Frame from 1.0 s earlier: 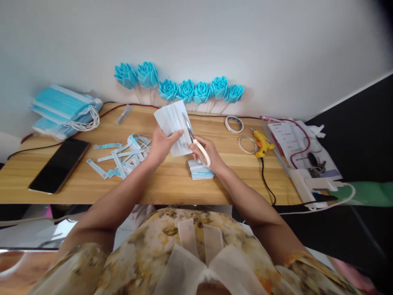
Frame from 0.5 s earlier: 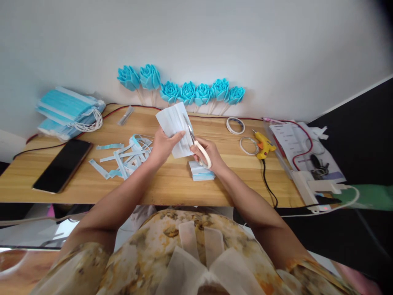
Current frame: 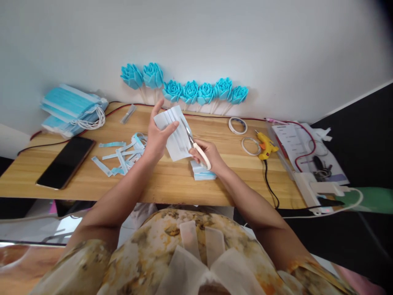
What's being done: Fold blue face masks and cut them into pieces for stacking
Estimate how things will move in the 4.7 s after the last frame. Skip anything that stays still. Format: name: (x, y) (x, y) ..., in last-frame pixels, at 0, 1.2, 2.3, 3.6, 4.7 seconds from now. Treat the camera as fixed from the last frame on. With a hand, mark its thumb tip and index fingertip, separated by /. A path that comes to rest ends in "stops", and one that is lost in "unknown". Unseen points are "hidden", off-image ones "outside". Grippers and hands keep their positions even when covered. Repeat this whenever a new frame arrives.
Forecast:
blue and white face mask: (174, 134) (182, 140) (182, 142) (182, 149) (182, 150)
left hand: (180, 122)/(164, 101) (187, 127)/(175, 107) (188, 127)/(175, 109) (187, 128)/(180, 132) (187, 128)/(179, 131)

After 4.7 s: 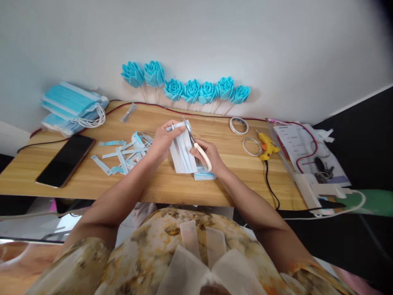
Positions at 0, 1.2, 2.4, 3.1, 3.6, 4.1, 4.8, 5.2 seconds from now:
blue and white face mask: (182, 150) (180, 144) (200, 134) (212, 131) (219, 127) (213, 131) (207, 135) (206, 136)
white-handled scissors: (196, 146) (202, 141) (218, 140) (232, 138) (236, 133) (229, 134) (221, 135) (219, 136)
long white mask edge strip: hidden hidden (189, 146) (178, 142) (169, 139) (154, 149) stops
left hand: (188, 127)/(180, 131) (178, 121)/(174, 123) (190, 141)/(193, 140) unknown
right hand: (187, 151)/(194, 153) (205, 137)/(188, 144) (212, 141)/(199, 134) (223, 139)/(212, 134) (228, 134)/(219, 129) unknown

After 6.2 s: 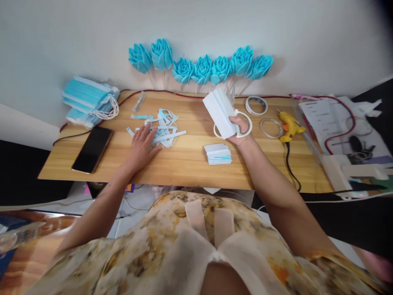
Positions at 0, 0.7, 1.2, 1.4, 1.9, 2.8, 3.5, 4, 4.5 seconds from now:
blue and white face mask: (220, 113) (221, 112) (203, 105) (202, 102) (208, 111) (211, 113) (243, 147) (244, 145) (246, 128)
white-handled scissors: (236, 116) (239, 118) (228, 119) (239, 120) (263, 126) stops
small mask scrap: hidden hidden hidden hidden hidden hidden (227, 114) (191, 102) hidden
left hand: (161, 148)/(157, 129) (167, 130)/(164, 119) (210, 102)/(206, 101) (203, 96)/(200, 95) (200, 103)/(202, 108) (200, 104)/(197, 115) (229, 114)/(230, 111) (189, 101)/(188, 101) (158, 110)/(153, 93)
right hand: (228, 118)/(223, 114) (227, 117)/(221, 113) (214, 121)/(216, 107) (235, 126)/(233, 118) (220, 104)/(226, 121) (220, 115)/(214, 115) (246, 139)/(239, 138) (248, 137)/(241, 136) (251, 124)/(251, 129)

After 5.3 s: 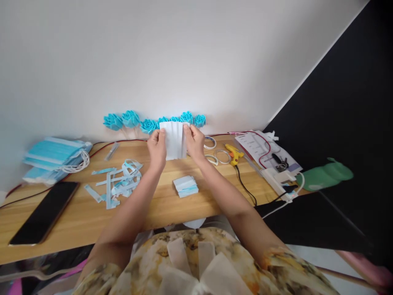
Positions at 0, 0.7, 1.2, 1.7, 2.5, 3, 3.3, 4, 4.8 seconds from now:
blue and white face mask: (174, 139) (172, 131) (174, 120) (176, 120) (167, 125) (175, 121) (173, 124) (174, 121) (170, 121)
left hand: (164, 127)/(162, 140) (153, 115)/(154, 128) (150, 114)/(165, 120) (162, 119)/(159, 131) (154, 116)/(156, 126) (165, 121)/(166, 129) (164, 121)/(166, 130) (162, 120)/(165, 128) (160, 121)/(163, 129)
right hand: (185, 124)/(190, 137) (190, 116)/(189, 130) (190, 113)/(193, 128) (193, 113)/(192, 125) unknown

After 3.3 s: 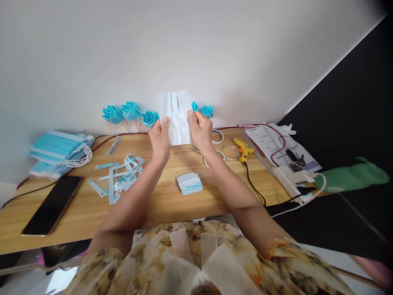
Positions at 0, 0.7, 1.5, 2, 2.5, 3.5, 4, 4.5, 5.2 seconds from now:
blue and white face mask: (176, 118) (178, 114) (173, 114) (174, 111) (172, 111) (174, 130) (173, 138) (173, 142) (170, 137)
left hand: (166, 115)/(168, 124) (164, 113)/(167, 122) (161, 114)/(165, 123) (162, 113)/(165, 120) (164, 114)/(165, 122) (172, 123)/(168, 129) (156, 122)/(158, 134) (156, 124)/(157, 135) (153, 124)/(154, 136)
right hand: (192, 107)/(198, 124) (195, 106)/(201, 122) (187, 110)/(197, 125) (190, 108)/(198, 124) (190, 109)/(195, 125) (186, 112)/(194, 124) (184, 112)/(191, 127) (183, 116)/(186, 128) (179, 118)/(188, 130)

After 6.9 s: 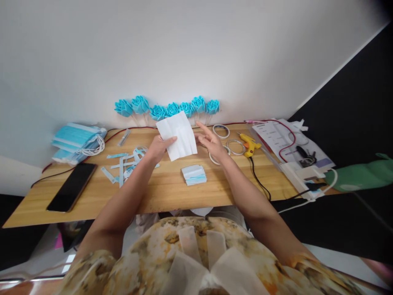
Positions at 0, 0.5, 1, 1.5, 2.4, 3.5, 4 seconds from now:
blue and white face mask: (177, 135) (180, 144) (182, 135) (181, 137) (186, 139) stops
left hand: (179, 138)/(177, 135) (179, 144)/(179, 142) (177, 141)/(181, 143) (179, 141)/(176, 136) (182, 143)/(180, 142) (177, 139)/(175, 145) (177, 140)/(175, 143)
right hand: (197, 136)/(193, 123) (194, 146)/(186, 145) (195, 136)/(196, 138) (192, 139)/(193, 131) (195, 135)/(198, 139) (198, 133)/(200, 135) (197, 135)/(198, 132)

